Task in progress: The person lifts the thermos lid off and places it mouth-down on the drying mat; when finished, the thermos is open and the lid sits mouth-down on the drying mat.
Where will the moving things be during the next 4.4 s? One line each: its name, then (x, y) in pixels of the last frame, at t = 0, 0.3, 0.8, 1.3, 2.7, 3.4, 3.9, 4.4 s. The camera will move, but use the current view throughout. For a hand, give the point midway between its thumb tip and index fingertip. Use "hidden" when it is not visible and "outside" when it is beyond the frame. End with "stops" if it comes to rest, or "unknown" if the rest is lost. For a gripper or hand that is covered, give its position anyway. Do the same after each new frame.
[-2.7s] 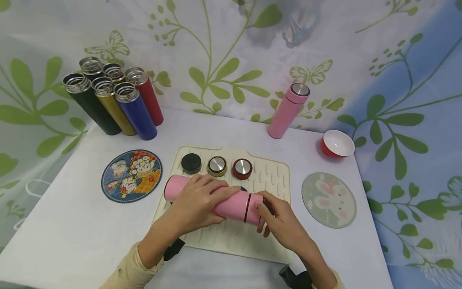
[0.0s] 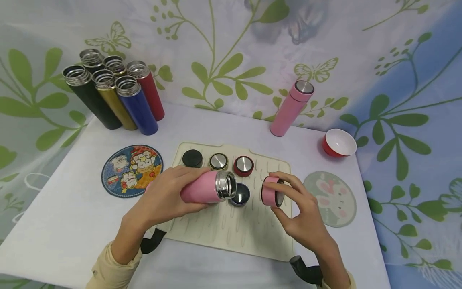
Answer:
light pink thermos body: (205, 187) (193, 176) (180, 175) (178, 173) (171, 139) (171, 106) (169, 99) (167, 99)
light pink thermos lid: (272, 192) (266, 191) (268, 174) (267, 169) stops
left hand: (212, 191) (200, 179) (189, 174) (185, 173) (175, 133) (172, 101) (170, 92) (165, 87)
right hand: (272, 198) (268, 191) (268, 173) (267, 168) (279, 206) (274, 211) stops

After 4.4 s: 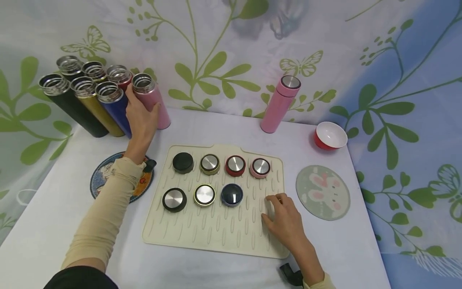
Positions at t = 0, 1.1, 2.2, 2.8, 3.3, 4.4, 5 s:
pink thermos body: (277, 112) (277, 112) (278, 110) (276, 113) (276, 111) (279, 114) (259, 149)
pink thermos lid: (289, 85) (289, 85) (291, 84) (287, 88) (288, 94) (305, 99) (292, 145)
left hand: (149, 91) (157, 104) (287, 102) (285, 99) (285, 103) (296, 112) (275, 150)

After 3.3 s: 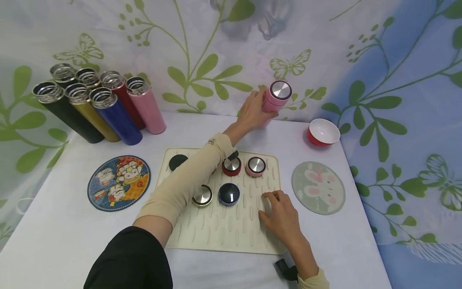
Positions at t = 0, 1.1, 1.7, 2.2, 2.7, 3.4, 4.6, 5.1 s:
pink thermos body: (269, 110) (269, 112) (251, 147) (227, 177) (189, 199) (186, 210) (178, 215) (178, 213)
pink thermos lid: (279, 92) (293, 95) (281, 140) (255, 175) (236, 199) (234, 209) (221, 210) (224, 209)
left hand: (277, 102) (285, 109) (267, 146) (243, 178) (221, 200) (220, 210) (210, 211) (213, 211)
right hand: (265, 205) (265, 205) (265, 204) (266, 205) (255, 204) (232, 208) (219, 215) (220, 207)

